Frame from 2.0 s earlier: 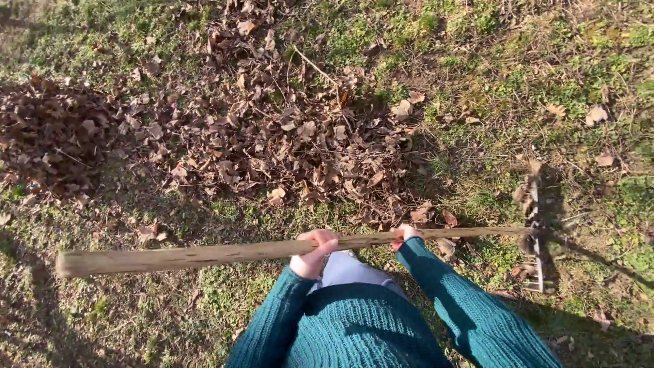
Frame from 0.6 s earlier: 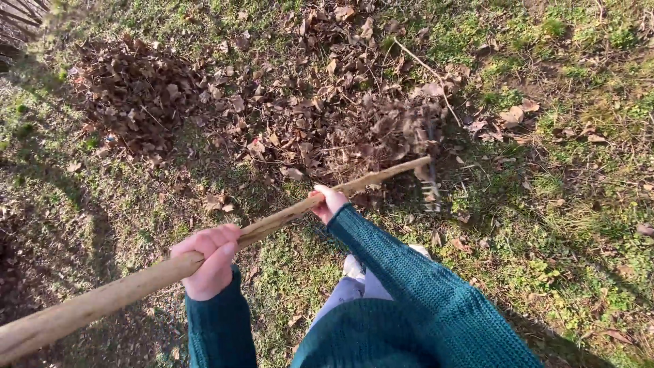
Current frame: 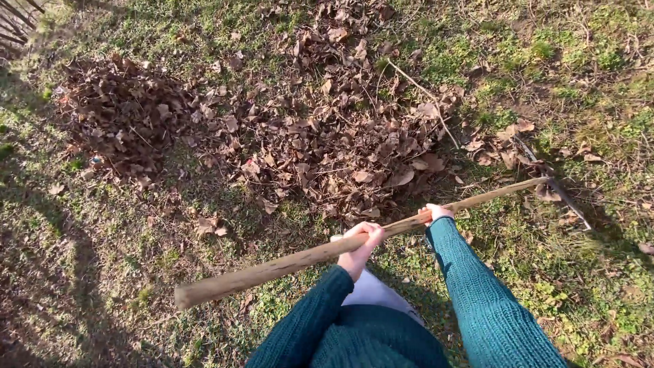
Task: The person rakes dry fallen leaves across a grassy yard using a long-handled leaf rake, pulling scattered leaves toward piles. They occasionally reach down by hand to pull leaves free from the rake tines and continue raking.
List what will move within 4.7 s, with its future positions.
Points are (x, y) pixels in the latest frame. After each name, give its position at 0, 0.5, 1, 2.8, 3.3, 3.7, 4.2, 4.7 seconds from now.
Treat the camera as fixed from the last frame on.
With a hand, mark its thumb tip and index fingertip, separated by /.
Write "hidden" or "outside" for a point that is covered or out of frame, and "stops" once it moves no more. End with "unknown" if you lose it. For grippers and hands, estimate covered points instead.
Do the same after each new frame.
wooden-handled rake: (399, 227) (315, 203) (224, 176) (196, 180) (130, 143) (120, 137) (258, 162) (305, 183)
heap of dry brown leaves: (358, 164) (358, 164) (318, 117) (191, 110) (138, 69) (242, 123) stops
left hand: (379, 228)/(374, 241) (278, 194)/(274, 206) (184, 162)/(165, 183) (125, 152)/(114, 165) (33, 113)/(18, 124) (8, 123)/(1, 130) (175, 137)/(174, 142) (251, 169)/(250, 167)
right hand: (422, 204)/(428, 209) (340, 197)/(345, 200) (252, 170)/(257, 173) (248, 185)/(254, 186) (186, 154)/(190, 156) (180, 154)/(188, 153) (312, 174)/(319, 181) (332, 193)/(343, 199)

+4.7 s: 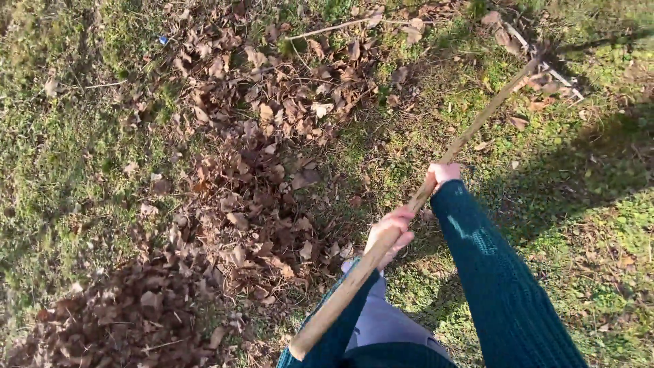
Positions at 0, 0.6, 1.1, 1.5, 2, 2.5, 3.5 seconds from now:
wooden-handled rake: (429, 186) (365, 309) outside outside outside outside outside
heap of dry brown leaves: (250, 220) (250, 220) (250, 220) outside outside (218, 214) (218, 214)
left hand: (415, 230)/(407, 231) outside outside outside outside outside outside
right hand: (430, 173)/(441, 167) (373, 266)/(393, 260) outside outside outside outside outside

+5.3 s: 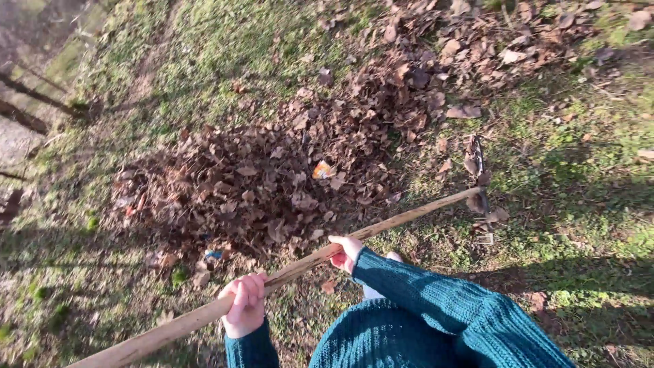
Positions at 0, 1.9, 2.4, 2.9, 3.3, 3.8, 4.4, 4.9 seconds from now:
wooden-handled rake: (317, 258) outside outside (427, 28) (395, 33) (392, 34) (392, 38) (399, 33)
small clump of dry leaves: (477, 194) outside outside outside outside (394, 10) (372, 21) outside
left hand: (248, 282)/(251, 304) outside (533, 17)/(537, 25) (423, 66)/(432, 71) (395, 72)/(403, 76) (391, 76)/(396, 81) (393, 76)/(398, 80) (394, 70)/(404, 76)

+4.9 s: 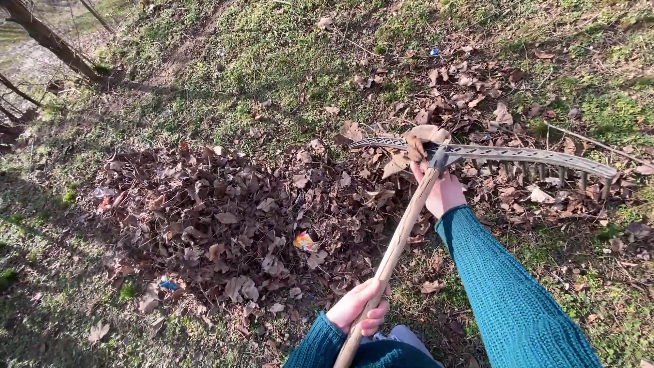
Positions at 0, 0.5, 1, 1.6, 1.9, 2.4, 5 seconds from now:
wooden-handled rake: (401, 237) (397, 236) (403, 240) (412, 241) (417, 243) (402, 242) (417, 252)
small clump of dry leaves: (407, 158) (404, 163) (381, 171) (389, 194) (366, 182) hidden hidden
left hand: (380, 281)/(388, 295) (377, 283)/(382, 295) (378, 290)/(384, 302) (382, 301)/(384, 311) (382, 308)/(385, 318) (373, 306)/(378, 317) (369, 316)/(382, 330)
right hand: (432, 187)/(412, 161) (423, 185)/(422, 172) (391, 192)/(382, 176) (404, 200)/(401, 198) (382, 180)/(367, 170) (398, 186)/(389, 171) (381, 228)/(370, 207)

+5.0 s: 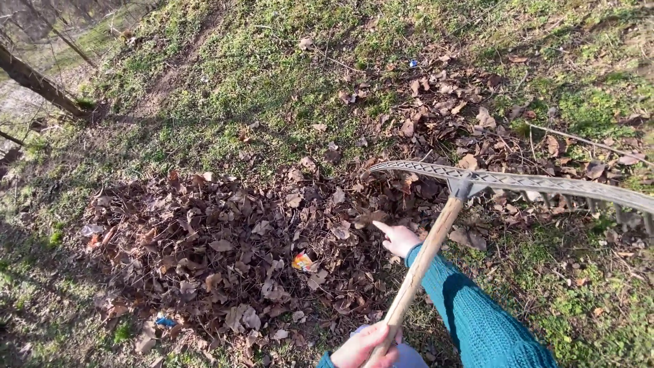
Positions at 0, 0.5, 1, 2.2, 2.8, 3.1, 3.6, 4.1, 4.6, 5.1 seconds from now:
wooden-handled rake: (424, 261) (489, 260) outside outside outside outside outside outside outside outside
left hand: (385, 328)/(398, 341) (476, 272)/(481, 289) outside outside outside outside outside outside outside outside
right hand: (385, 240)/(372, 219) outside (507, 349)/(491, 339) outside outside outside outside outside outside outside

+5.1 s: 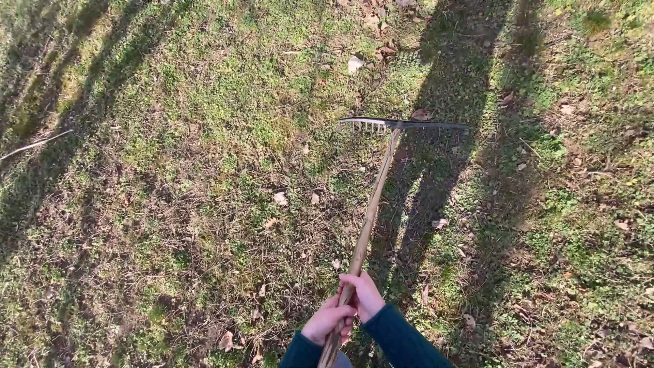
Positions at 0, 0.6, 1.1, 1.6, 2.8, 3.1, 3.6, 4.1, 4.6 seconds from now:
wooden-handled rake: (367, 227) (363, 129) (379, 69) outside outside outside outside outside outside
left hand: (356, 312)/(353, 306) (353, 190)/(346, 191) (370, 121)/(366, 121) (399, 27)/(396, 40) outside outside outside outside outside
right hand: (338, 276)/(345, 275) (340, 164)/(342, 167) (355, 103)/(355, 107) (389, 13)/(386, 16) outside outside outside outside outside

